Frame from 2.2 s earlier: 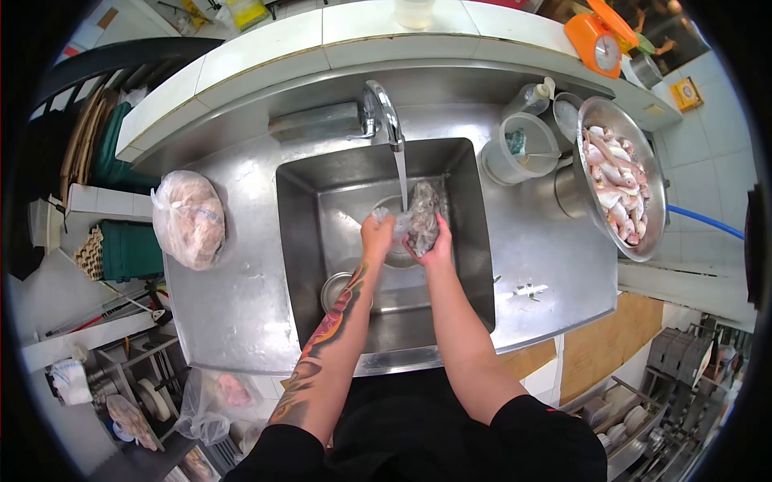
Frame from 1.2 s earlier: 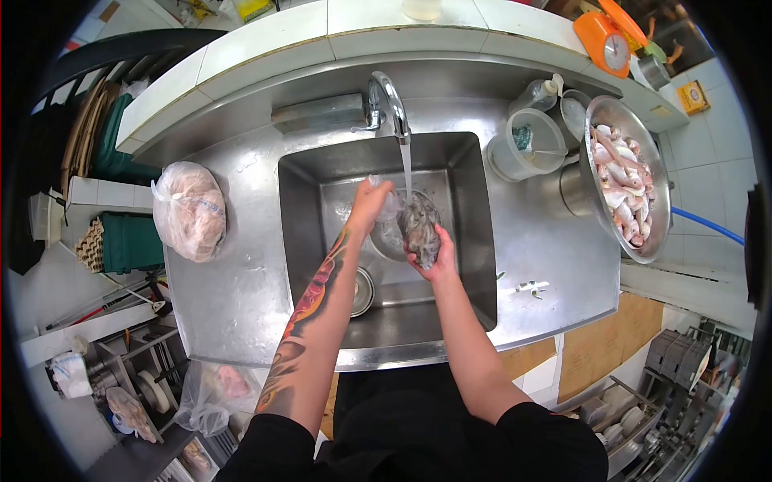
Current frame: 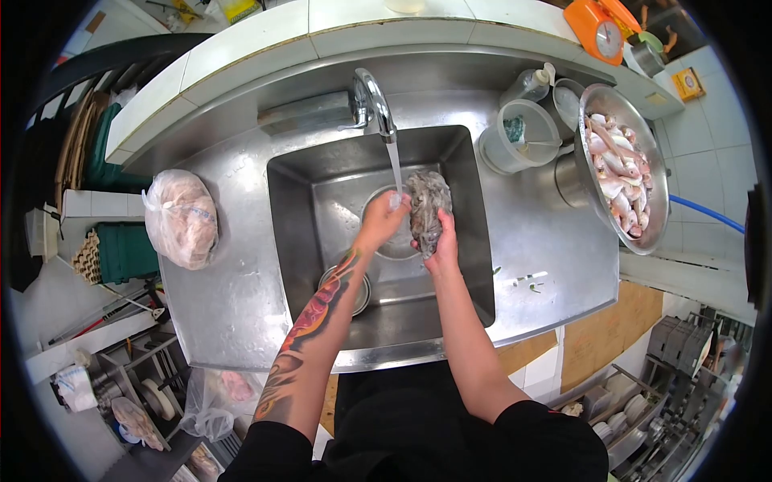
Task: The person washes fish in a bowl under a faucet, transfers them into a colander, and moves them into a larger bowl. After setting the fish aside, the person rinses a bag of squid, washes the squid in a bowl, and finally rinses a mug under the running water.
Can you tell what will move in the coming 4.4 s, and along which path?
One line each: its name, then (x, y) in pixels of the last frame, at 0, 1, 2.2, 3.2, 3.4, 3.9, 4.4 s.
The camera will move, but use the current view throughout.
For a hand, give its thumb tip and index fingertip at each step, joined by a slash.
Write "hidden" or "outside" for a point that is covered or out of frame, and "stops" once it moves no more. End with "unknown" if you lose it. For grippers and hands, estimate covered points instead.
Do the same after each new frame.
frozen block of grey seafood: (427, 211) (391, 216) (397, 226) stops
small clear plastic bag: (397, 200) (339, 264) (369, 279) (461, 209) (614, 36) (531, 81) (567, 105)
left hand: (407, 200)/(406, 199) (349, 255)/(355, 255) (374, 268)/(379, 269) (386, 260)/(410, 261) (371, 269)/(388, 265) (353, 277)/(366, 271) (382, 168)/(392, 163)
right hand: (441, 207)/(434, 203) (410, 222)/(411, 223) (394, 248)/(417, 235) (457, 205)/(462, 193) (572, 53)/(580, 56) (524, 46)/(524, 52) (387, 134)/(385, 152)

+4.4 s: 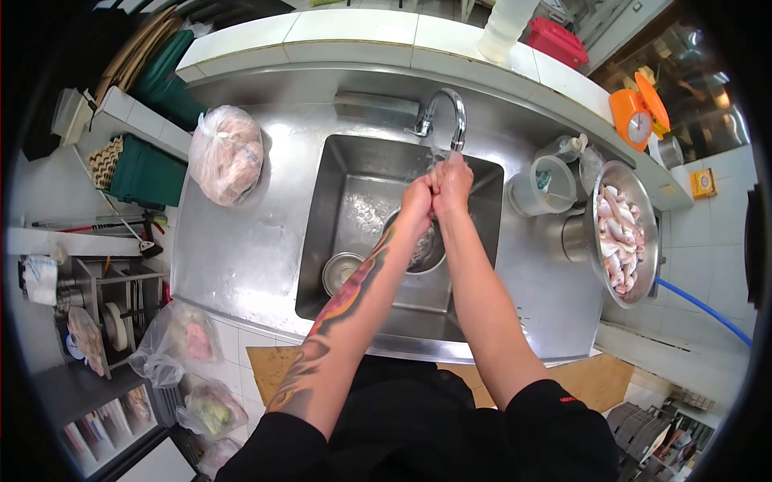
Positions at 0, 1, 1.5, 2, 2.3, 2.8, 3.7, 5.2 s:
left hand: (431, 174)/(440, 173) (281, 354)/(281, 343) (261, 474)/(253, 471) (298, 472)/(300, 471) (275, 481)/(277, 481) outside outside outside
right hand: (449, 147)/(442, 160) (428, 298)/(431, 289) (281, 305)/(278, 291) (128, 374)/(123, 376) (147, 451)/(147, 454) (147, 420)/(145, 416) outside outside

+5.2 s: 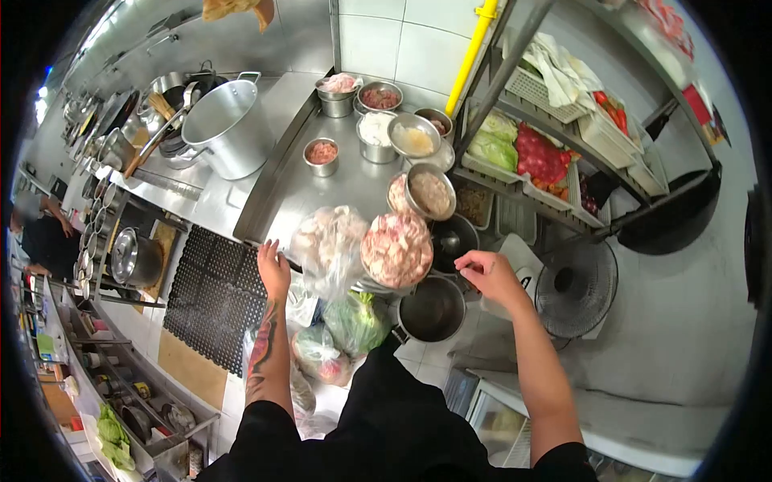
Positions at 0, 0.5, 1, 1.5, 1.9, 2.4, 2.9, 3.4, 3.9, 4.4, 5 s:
steel bowl of dark red meat: (380, 98) (380, 98) (378, 97) (374, 86) (353, 170) (361, 179) stops
medium steel bowl: hidden hidden (348, 83) (348, 83) (348, 83) (364, 97) (370, 96) (395, 95) (436, 282) (344, 408) outside
pile of grey seafood strips: hidden hidden hidden hidden (365, 96) (369, 104) (377, 101) (401, 102) (409, 305) (364, 362) (266, 433)
left hand: (280, 253)/(277, 241) (281, 240)/(279, 222) (282, 242)/(282, 222) (284, 242)/(284, 224) (283, 241)/(285, 224) (282, 241)/(283, 224) (282, 241)/(284, 224) (280, 241)/(281, 226) (350, 420)/(345, 415) (331, 464)/(330, 461) outside
right hand: (465, 267)/(462, 261) (400, 98)/(405, 95) (395, 103)/(396, 104) (396, 90)/(397, 90) (358, 149)/(353, 145) (386, 102)/(393, 104) (394, 99)/(393, 101) (436, 105)/(434, 106) (434, 297)/(438, 294) (396, 356)/(389, 348) (284, 413)/(281, 411)

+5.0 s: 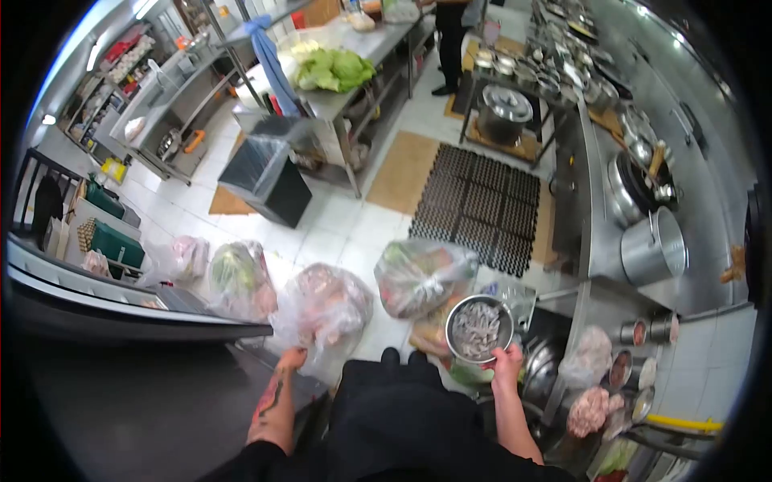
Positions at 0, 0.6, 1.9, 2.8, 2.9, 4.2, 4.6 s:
medium steel bowl: (479, 329) (336, 208) (174, 139) (151, 114) (154, 107) (163, 67) (161, 68)
pile of grey seafood strips: (478, 329) (358, 219) (185, 147) (158, 120) (159, 114) (164, 68) (164, 73)
left hand: (305, 351)/(306, 347) (266, 318)/(264, 311) (253, 305)/(258, 304) (161, 222)/(164, 223) (167, 236)/(171, 239) (172, 86)/(175, 88) (175, 90)/(179, 91)
right hand: (495, 346)/(497, 343) (397, 236)/(399, 234) (217, 144)/(219, 142) (183, 122)/(185, 120) (184, 116)/(185, 114) (181, 72)/(182, 71) (176, 76)/(176, 75)

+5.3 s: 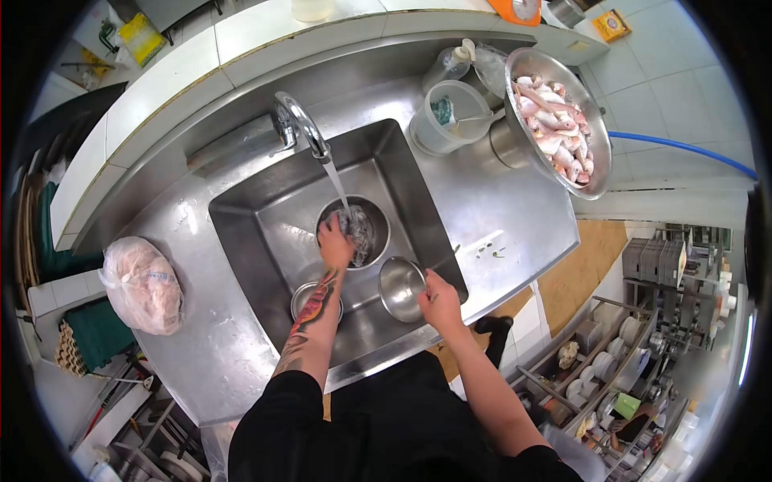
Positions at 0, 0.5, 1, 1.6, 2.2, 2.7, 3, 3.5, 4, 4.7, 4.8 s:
medium steel bowl: (403, 289) (395, 300) (397, 292) (359, 219) (346, 211) (350, 220) (336, 220) (342, 252) (352, 256) (325, 226) (323, 212)
pile of grey seafood strips: (352, 227) (354, 228) (362, 244) stops
left hand: (348, 235)/(334, 213) (350, 230)/(338, 219) (345, 185)/(344, 196) (347, 244)/(335, 222) (347, 244)/(320, 224) (338, 244)/(318, 210) (328, 238)/(325, 202) (336, 271)/(328, 236) (342, 276)/(332, 246) (314, 239)/(295, 228) (305, 224)/(298, 214)
right hand: (424, 289)/(430, 286) (416, 301)/(421, 295) (420, 295)/(426, 291) (370, 233)/(380, 230) (352, 230)/(353, 234) (375, 235)/(383, 226) (484, 259)/(496, 238) (483, 262)/(486, 222) (400, 295)/(402, 278) (312, 189)/(311, 206) (319, 236)/(327, 234)

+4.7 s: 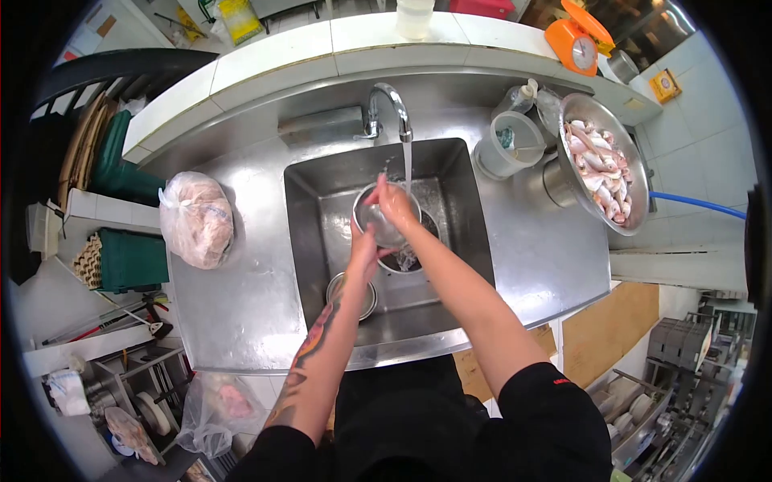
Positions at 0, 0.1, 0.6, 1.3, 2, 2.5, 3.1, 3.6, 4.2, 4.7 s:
medium steel bowl: (384, 216) (386, 204) (407, 210) (562, 275) stops
small steel bowl: (351, 296) (351, 296) (351, 296) (351, 296) (418, 202) (414, 197) (498, 252) (522, 249) stops
chrome faucet: (386, 111) (386, 111) (386, 111) (386, 111) (386, 111) (386, 111) (386, 111) (388, 128) (380, 117) (371, 116)
left hand: (372, 221)/(357, 210) (368, 207)/(363, 200) (391, 187)/(394, 181) (345, 280)/(360, 269) (398, 207)/(398, 185) (407, 177)/(411, 173) (363, 136)/(353, 132) (393, 165)/(385, 127) (378, 167)/(383, 134) (367, 153)/(358, 121)
right hand: (384, 175)/(377, 192) (379, 216)/(385, 219) (415, 207)/(408, 204) (591, 263)/(588, 261) (419, 240)/(418, 221) (426, 187)/(419, 184) (522, 260)/(531, 254) (529, 335)/(544, 323) outside/(452, 481) (451, 456)/(448, 455)

